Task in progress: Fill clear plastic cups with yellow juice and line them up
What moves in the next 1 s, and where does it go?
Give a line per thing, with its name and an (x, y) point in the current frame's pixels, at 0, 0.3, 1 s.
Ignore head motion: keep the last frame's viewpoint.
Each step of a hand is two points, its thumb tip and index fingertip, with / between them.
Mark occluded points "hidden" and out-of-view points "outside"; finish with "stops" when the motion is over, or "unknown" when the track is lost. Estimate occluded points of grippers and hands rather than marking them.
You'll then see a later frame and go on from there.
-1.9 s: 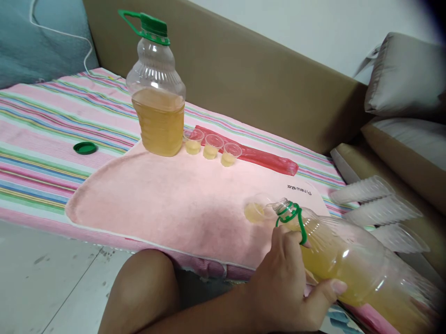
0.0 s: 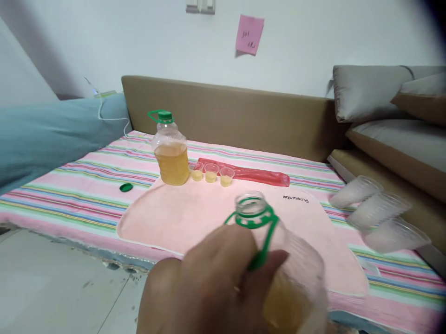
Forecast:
open juice jug with pink label: (287, 274) (212, 231) (137, 189)

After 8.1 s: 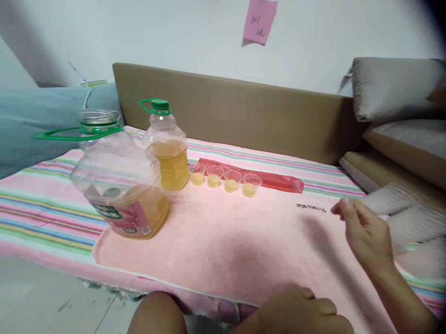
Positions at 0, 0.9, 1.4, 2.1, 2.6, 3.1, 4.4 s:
stack of clear plastic cups: (425, 260) (425, 260) (425, 260) (442, 257) (410, 230) (292, 228) (291, 233)
right hand: (341, 201)/(333, 213) outside (417, 253)/outside (426, 253)/outside (389, 245)/outside (302, 243)/(323, 227) (294, 244)/(305, 237)

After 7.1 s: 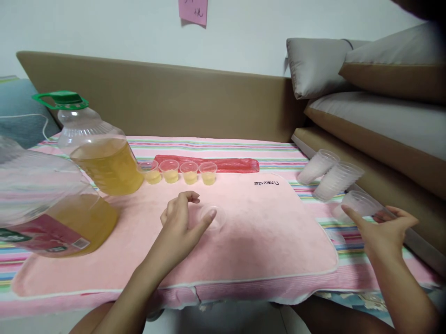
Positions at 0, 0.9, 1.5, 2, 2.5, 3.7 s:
left hand: (210, 211)/(199, 201) (202, 227)/(196, 211) (205, 229)/(202, 213) (209, 227)/(207, 211) (206, 223)/(200, 206) outside
right hand: (337, 208)/(391, 213) (216, 230)/(228, 208) (219, 228)/(226, 213) (224, 225)/(230, 211) (226, 225)/(233, 210) (211, 297)/(226, 316)

